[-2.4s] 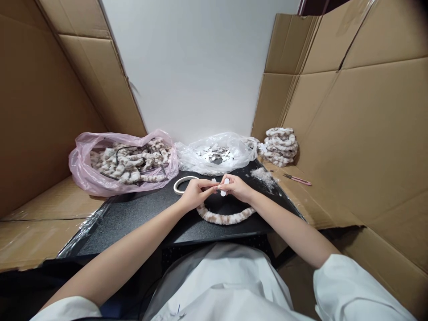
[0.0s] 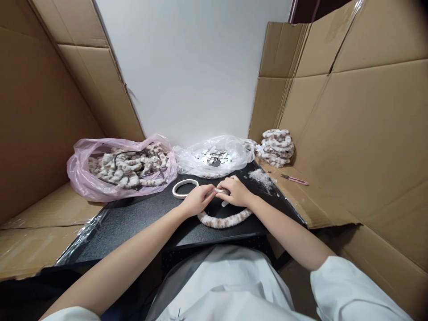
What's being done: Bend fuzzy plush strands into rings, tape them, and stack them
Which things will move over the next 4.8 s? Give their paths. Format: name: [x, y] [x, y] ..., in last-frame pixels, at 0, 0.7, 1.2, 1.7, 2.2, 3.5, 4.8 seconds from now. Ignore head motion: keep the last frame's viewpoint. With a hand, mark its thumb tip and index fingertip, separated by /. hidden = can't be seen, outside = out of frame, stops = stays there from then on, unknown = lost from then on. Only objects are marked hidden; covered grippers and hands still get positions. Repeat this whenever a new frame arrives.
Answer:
white tape strip: [223, 202] [222, 200] [217, 191] [216, 192] [215, 191] hidden hidden
left hand: [217, 192]/[213, 198] [215, 189]/[212, 198] [215, 188]/[216, 195] [216, 189]/[213, 198] [215, 190]/[213, 199] [211, 192]/[213, 199] [206, 174]/[207, 180]
right hand: [216, 194]/[219, 193] [214, 192]/[217, 194] [217, 187]/[213, 190] [214, 191]/[214, 192] [215, 191]/[213, 192] [214, 192]/[212, 192] [222, 179]/[220, 177]

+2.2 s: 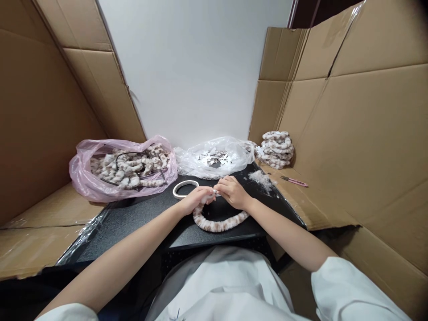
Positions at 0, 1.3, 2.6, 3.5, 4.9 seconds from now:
fuzzy white and brown plush strand: [215, 226] [214, 230] [218, 221] [222, 205] [215, 209]
left hand: [215, 191]/[213, 200] [211, 193]/[213, 201] [206, 176]/[207, 181] [204, 174]/[207, 178] [209, 180]/[211, 181]
right hand: [215, 193]/[213, 193] [215, 193]/[212, 193] [222, 180]/[220, 178] [251, 190]/[241, 187] [214, 182]/[215, 189]

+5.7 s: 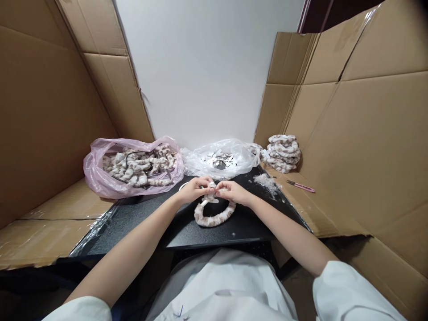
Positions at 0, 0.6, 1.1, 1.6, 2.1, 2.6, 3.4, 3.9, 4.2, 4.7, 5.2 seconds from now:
fuzzy white and brown plush strand: [214, 221] [220, 216] [222, 202] [222, 201] [223, 207] [225, 216] [209, 214] [194, 167] [206, 173] [199, 167] [194, 165]
white tape roll: [186, 188] [186, 188] [186, 188] [186, 188] [186, 188] [186, 188] [199, 183] [208, 180] [211, 182] [213, 174] [211, 170]
left hand: [215, 191]/[213, 193] [213, 181]/[212, 189] [211, 183]/[213, 187] [207, 177]/[209, 179] [212, 185]/[208, 185] [214, 199]/[212, 200] [192, 175]/[186, 186] [201, 178]/[206, 178] [205, 181]/[202, 191] [208, 185]/[210, 184] [208, 186]/[210, 183]
right hand: [214, 193]/[217, 192] [219, 185]/[221, 185] [224, 184]/[227, 182] [222, 189]/[226, 188] [222, 182]/[221, 181] [219, 195]/[219, 193] [201, 197]/[197, 193] [214, 180]/[214, 182] [216, 180]/[218, 176] [216, 181]/[220, 173] [213, 185]/[217, 180]

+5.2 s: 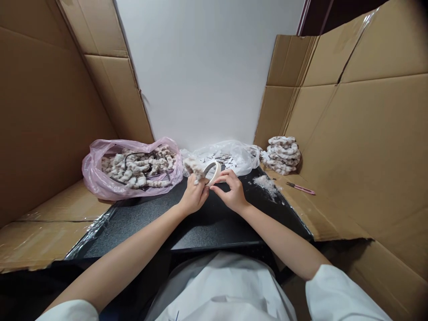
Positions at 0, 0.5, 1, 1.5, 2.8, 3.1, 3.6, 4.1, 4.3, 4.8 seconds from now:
fuzzy white and brown plush strand: [193, 167] [191, 166] [194, 169] [197, 171] [202, 184] [201, 186] [202, 185] [199, 179] [187, 174] [182, 184]
white tape roll: [211, 172] [213, 174] [214, 179] [217, 183] [209, 192] hidden hidden hidden hidden hidden
white tape strip: hidden hidden hidden hidden [227, 200] [218, 191] [220, 204] [219, 207] [219, 208] [226, 191]
left hand: [207, 187]/[209, 185] [207, 189]/[209, 185] [208, 190]/[212, 187] [211, 193]/[214, 191] [210, 197]/[197, 202] [209, 199]/[196, 204] [207, 195]/[196, 203] [207, 188]/[195, 195] [204, 179]/[192, 189] [200, 196]/[194, 197]
right hand: [212, 186]/[216, 181] [218, 180]/[221, 173] [218, 182]/[224, 177] [223, 180]/[226, 176] [241, 202]/[243, 197] [238, 184]/[242, 180] [209, 196]/[213, 197] [215, 199]/[211, 200] [223, 206]/[226, 209] [223, 182]/[224, 189]

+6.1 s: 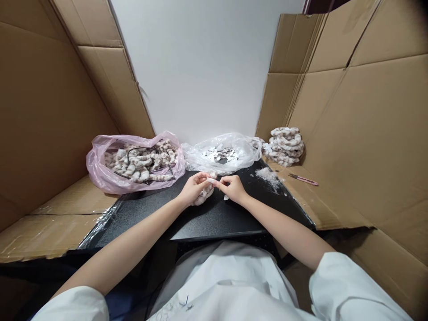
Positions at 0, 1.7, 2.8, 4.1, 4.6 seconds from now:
fuzzy white and brown plush strand: [203, 194] [232, 184] [216, 184] [217, 175] [211, 180]
white tape strip: [220, 188] [223, 193] [220, 176] [220, 179] [217, 182]
left hand: [214, 181]/[210, 180] [227, 189]/[229, 191] [223, 184]/[219, 185] [218, 182]/[213, 181] [216, 180]/[212, 184]

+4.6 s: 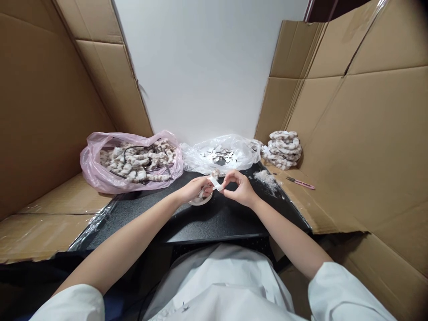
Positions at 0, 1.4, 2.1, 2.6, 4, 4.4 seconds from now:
fuzzy white and brown plush strand: [209, 182] [227, 189] [228, 194] [223, 185] [218, 182] [220, 184]
white tape strip: [216, 184] [221, 182] [219, 178] [210, 190] [217, 185] [218, 188]
left hand: [215, 182]/[210, 186] [219, 188]/[225, 185] [222, 194]/[225, 193] [222, 188]/[222, 190] [215, 185]/[215, 189] [218, 184]/[214, 193]
right hand: [222, 191]/[226, 183] [222, 179]/[221, 181] [218, 183]/[221, 186] [221, 176]/[224, 182] [220, 187]/[220, 191] [221, 191]/[221, 193]

